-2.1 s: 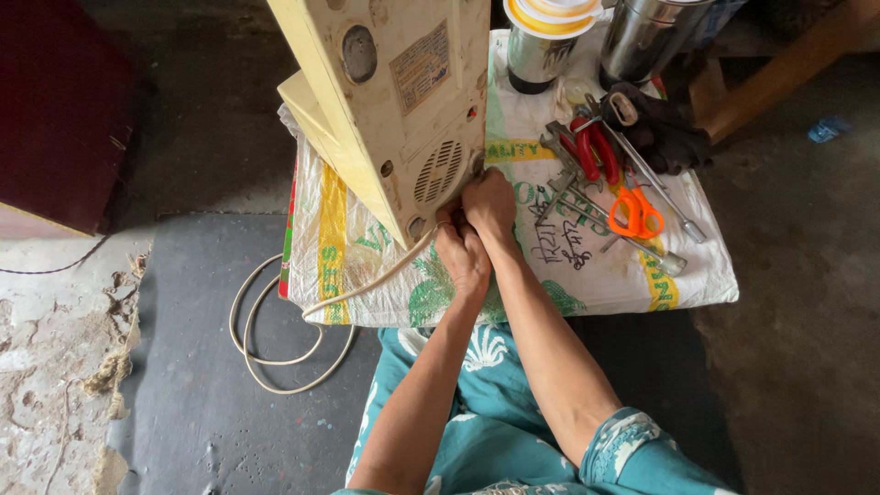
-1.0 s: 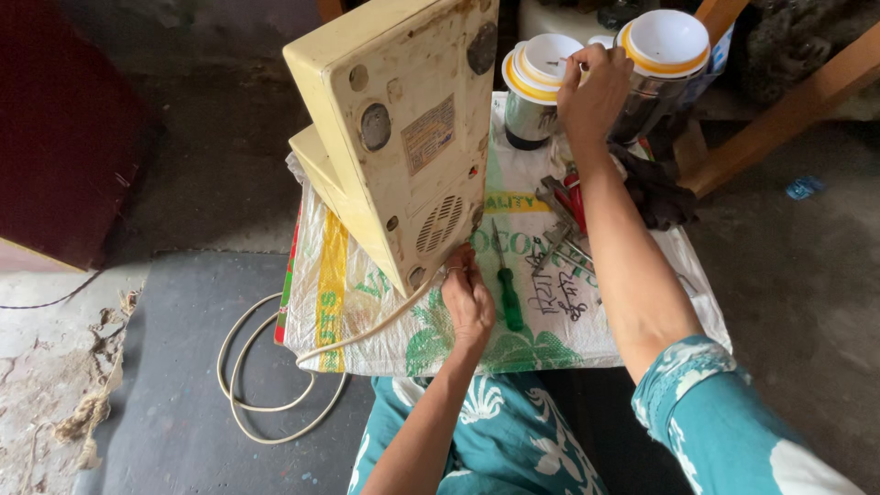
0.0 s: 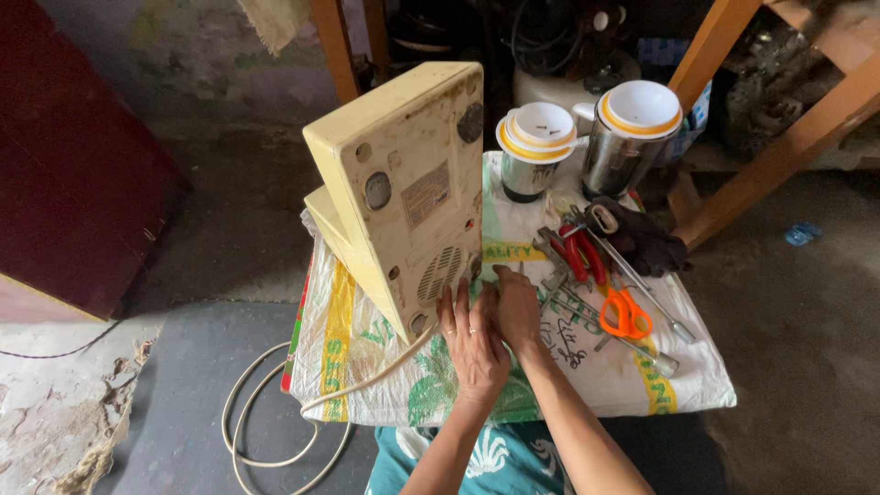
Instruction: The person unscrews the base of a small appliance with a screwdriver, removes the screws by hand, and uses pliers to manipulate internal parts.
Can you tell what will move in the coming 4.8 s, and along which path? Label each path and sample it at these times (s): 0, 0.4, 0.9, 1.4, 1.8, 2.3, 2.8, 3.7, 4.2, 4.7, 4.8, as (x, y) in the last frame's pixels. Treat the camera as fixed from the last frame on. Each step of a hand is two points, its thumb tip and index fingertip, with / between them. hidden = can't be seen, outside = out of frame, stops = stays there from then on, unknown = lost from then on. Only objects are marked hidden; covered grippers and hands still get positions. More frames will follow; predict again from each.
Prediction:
cream mixer grinder base: (410, 203) (415, 206) (413, 214) (411, 217) (408, 215) (415, 216) (411, 214) (408, 212) (408, 218) (445, 223) (434, 231)
left hand: (488, 327)/(483, 288) (482, 321)/(477, 275) (486, 324)/(472, 278) (482, 324)/(472, 283) (481, 325)/(473, 284) (473, 325)/(474, 287) (473, 326)/(474, 290) (436, 317)/(395, 301) (418, 319)/(383, 305) (344, 260)/(299, 228) (346, 210)/(308, 166)
right hand: (491, 281)/(498, 263) (471, 255)/(466, 236) (479, 283)/(486, 283) (472, 295)/(486, 291) (477, 291)/(486, 291) (474, 294)/(478, 293) (467, 295)/(478, 294) (459, 291)/(473, 294) (446, 228)/(451, 202) (482, 263)/(479, 234) (465, 272)/(449, 251)

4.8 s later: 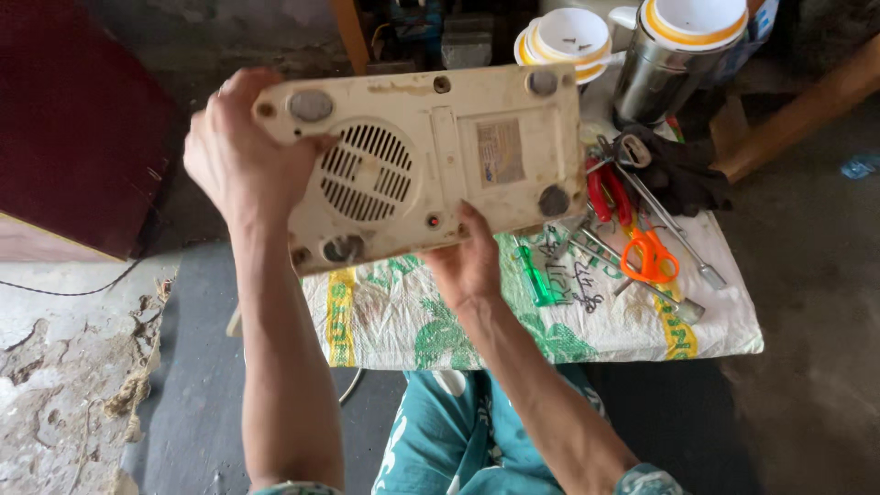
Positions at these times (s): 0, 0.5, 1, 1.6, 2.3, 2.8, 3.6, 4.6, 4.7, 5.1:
cream mixer grinder base: (419, 165) (399, 176) (403, 171) (408, 166) (409, 171) (408, 173) (413, 155) (386, 145) stops
green-handled screwdriver: (532, 268) (532, 268) (536, 261) (540, 254) (548, 269) (547, 274) (502, 130) (543, 216) (546, 219) (541, 223)
left hand: (319, 142)/(269, 89) (379, 81)/(371, 52) unknown
right hand: (454, 210)/(439, 188) (396, 222)/(365, 212) (487, 233)/(489, 225) (549, 263)/(561, 250) (570, 277)/(570, 260) (573, 283)/(571, 266) (511, 154)/(513, 167) (562, 217)/(571, 203) (563, 220)/(571, 206) (561, 222)/(569, 211)

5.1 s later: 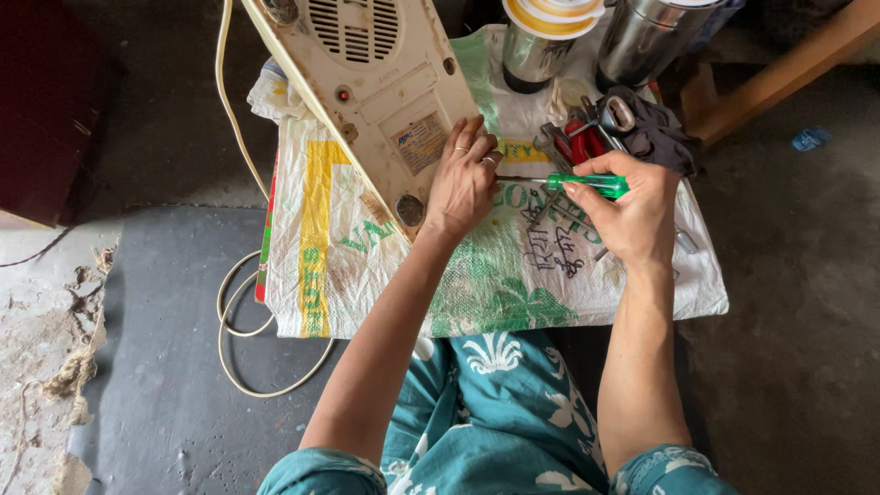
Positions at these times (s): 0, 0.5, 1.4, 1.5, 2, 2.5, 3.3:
green-handled screwdriver: (564, 182) (560, 182) (555, 180) (555, 179) (557, 181) (553, 177) (543, 168)
right hand: (568, 182)/(577, 170) (564, 184)/(573, 173) (560, 183)/(568, 172) (560, 183)/(568, 172) (561, 183)/(571, 172) (544, 173)/(572, 171) (651, 121)/(602, 171)

